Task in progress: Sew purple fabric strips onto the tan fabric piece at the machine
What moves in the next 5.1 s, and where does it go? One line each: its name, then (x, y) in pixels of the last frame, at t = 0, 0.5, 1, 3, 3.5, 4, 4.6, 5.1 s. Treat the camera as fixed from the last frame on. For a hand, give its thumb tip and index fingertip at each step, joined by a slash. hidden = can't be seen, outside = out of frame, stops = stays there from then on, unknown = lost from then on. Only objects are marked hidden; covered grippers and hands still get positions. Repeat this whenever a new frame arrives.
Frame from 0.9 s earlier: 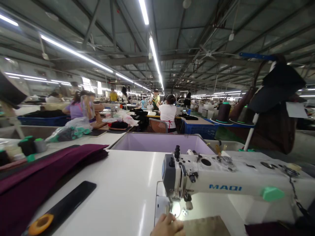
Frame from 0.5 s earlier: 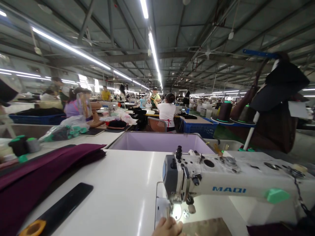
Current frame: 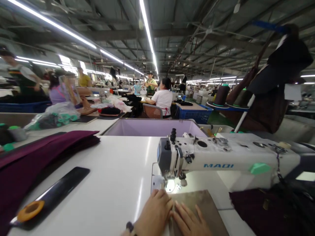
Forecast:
tan fabric piece: (199, 216) (196, 233) (195, 232) hidden (199, 229) (199, 234) outside outside
purple zipper strip: hidden hidden hidden (284, 215) (175, 231) (176, 233) outside outside
left hand: (175, 211)/(173, 206) (165, 198)/(167, 189) (166, 197)/(166, 189) unknown

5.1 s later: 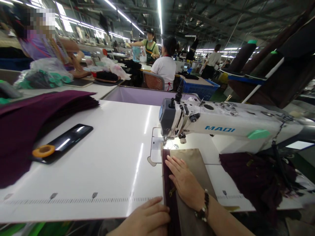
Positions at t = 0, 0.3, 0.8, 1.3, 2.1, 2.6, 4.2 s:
tan fabric piece: (190, 189) (190, 187) (192, 179) (190, 176) (187, 160) (189, 158) (189, 180)
purple zipper strip: (170, 190) (170, 189) (172, 180) (171, 175) (167, 162) (167, 160) (171, 179)
left hand: (169, 234)/(168, 235) (161, 175)/(167, 167) (166, 164)/(168, 155) (165, 161)/(167, 150) (165, 163)/(166, 154) (165, 164)/(166, 154) (173, 221)/(177, 216)
right hand: (173, 175)/(165, 162) (172, 175)/(164, 162) (175, 167)/(167, 155) (174, 162)/(166, 151) (172, 164)/(164, 154) (172, 163)/(164, 153) (171, 162)/(166, 150)

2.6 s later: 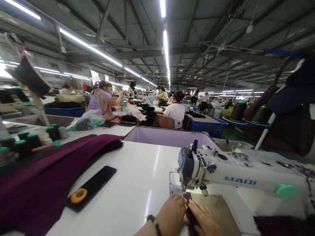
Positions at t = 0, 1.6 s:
tan fabric piece: (218, 219) outside
purple zipper strip: (191, 219) outside
left hand: (191, 226)/(190, 210) outside

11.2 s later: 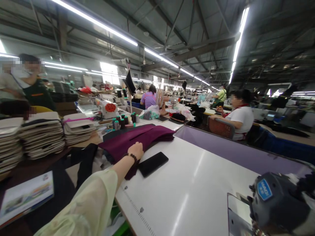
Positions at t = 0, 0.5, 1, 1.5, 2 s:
large purple fabric panel with slot: (135, 140) (137, 139) (143, 157) (186, 213) (190, 215)
left hand: (144, 151)/(141, 148) (144, 143)/(141, 143) (177, 150)/(179, 154) outside outside

